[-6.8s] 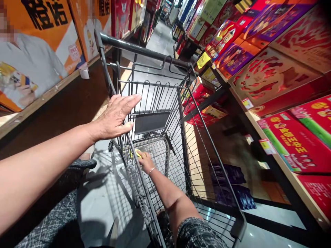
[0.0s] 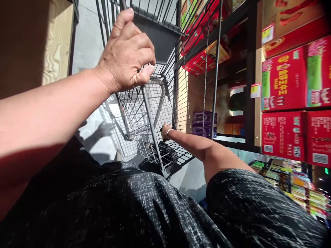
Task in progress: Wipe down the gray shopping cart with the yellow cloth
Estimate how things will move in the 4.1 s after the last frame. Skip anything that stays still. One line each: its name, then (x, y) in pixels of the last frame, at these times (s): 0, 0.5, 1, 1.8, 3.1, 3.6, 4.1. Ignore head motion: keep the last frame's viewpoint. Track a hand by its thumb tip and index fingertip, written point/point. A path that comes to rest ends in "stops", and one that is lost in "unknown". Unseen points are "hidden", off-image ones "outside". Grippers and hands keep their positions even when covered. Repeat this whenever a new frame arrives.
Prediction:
gray wire shopping cart: (160, 79) (163, 81) (163, 77) (172, 97) (239, 142) hidden hidden
yellow and gray cloth: (157, 140) (150, 151) (179, 142) (173, 153) (194, 117) (109, 137) (114, 143)
left hand: (152, 70)/(157, 66) (152, 70)/(157, 67) (154, 71)/(156, 68) (160, 82)/(149, 80) (143, 120)/(168, 107) unknown

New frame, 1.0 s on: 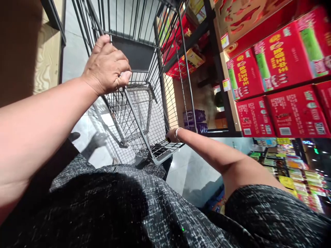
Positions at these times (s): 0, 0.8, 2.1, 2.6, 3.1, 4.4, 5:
gray wire shopping cart: (140, 79) (151, 95) (190, 112) (213, 153) (196, 152) (166, 117) (149, 98)
yellow and gray cloth: (168, 137) (157, 140) (162, 103) (92, 110) (100, 127) (161, 121) (157, 104)
left hand: (131, 75)/(133, 73) (138, 83)/(130, 83) (116, 101)/(134, 92) unknown
right hand: (164, 139)/(164, 135) (160, 154)/(161, 142) (160, 114)/(176, 95) (90, 133)/(45, 148) (108, 144)/(91, 156) (158, 133)/(154, 129) (160, 117)/(156, 106)

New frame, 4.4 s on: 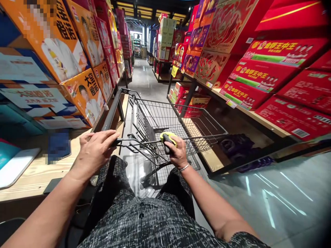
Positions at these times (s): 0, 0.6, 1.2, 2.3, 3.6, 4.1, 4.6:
gray wire shopping cart: (163, 131) (158, 128) (150, 124) (147, 120) (150, 119) stops
yellow and gray cloth: (168, 138) (166, 132) (144, 126) (148, 138) (159, 138) (169, 139) (173, 142)
left hand: (117, 145)/(122, 135) (122, 135)/(119, 127) (124, 136)/(129, 125) (140, 131)/(141, 124) (149, 136)/(154, 129) (151, 136)/(154, 129) (152, 136)/(154, 129)
right hand: (170, 148)/(164, 143) (172, 140)/(165, 133) (149, 134)/(141, 130) (151, 146)/(146, 145) (160, 147)/(155, 145) (170, 147)/(165, 145) (174, 149)/(169, 146)

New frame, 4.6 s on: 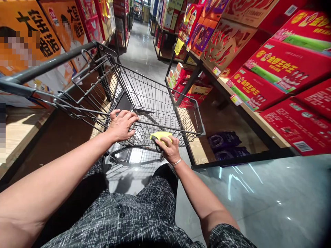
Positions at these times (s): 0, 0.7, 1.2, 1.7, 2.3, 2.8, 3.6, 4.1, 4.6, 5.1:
gray wire shopping cart: (136, 107) (139, 105) (150, 99) (153, 97) (145, 97) (138, 98) (132, 95) (135, 96) (129, 100) (121, 109)
yellow and gray cloth: (161, 138) (194, 129) (175, 127) (163, 142) (159, 143) (173, 127) (139, 148) (144, 129) (138, 137) (121, 162)
left hand: (135, 129)/(139, 121) (141, 124)/(144, 117) (156, 122)/(162, 113) (158, 111)/(154, 110) (147, 111)/(147, 109) (145, 133)/(151, 129) (135, 124)/(139, 118) (135, 124)/(136, 111) (117, 130)/(124, 118) (99, 129)/(106, 123)
right hand: (161, 145)/(156, 142) (200, 139)/(195, 126) (171, 136)/(166, 132) (162, 149)/(159, 147) (158, 152)/(151, 147) (177, 138)/(170, 127) (138, 157)/(135, 156) (151, 133)/(144, 127) (141, 144)/(135, 139) (119, 171)/(117, 168)

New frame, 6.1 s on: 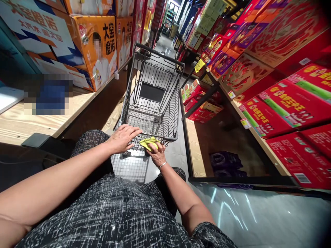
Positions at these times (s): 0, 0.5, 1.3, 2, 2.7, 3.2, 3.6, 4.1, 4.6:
gray wire shopping cart: (151, 105) (149, 103) (158, 108) (166, 113) (168, 114) (166, 117) stops
yellow and gray cloth: (149, 143) (150, 136) (154, 137) (153, 140) (140, 141) (139, 147) (139, 148) (151, 137) (149, 127)
left hand: (135, 144)/(143, 131) (137, 139)/(138, 133) (143, 132)/(139, 130) (144, 140)/(154, 133) (140, 125)/(141, 132) (134, 127)/(136, 126) (136, 134)/(137, 134) (132, 139)/(138, 126) (132, 137)/(136, 129)
right hand: (148, 151)/(144, 150) (156, 143)/(149, 137) (157, 144)/(152, 139) (160, 144)/(153, 140) (140, 153)/(135, 151) (139, 156)/(137, 155) (139, 155)/(136, 155) (152, 144)/(148, 142) (154, 132)/(148, 126)

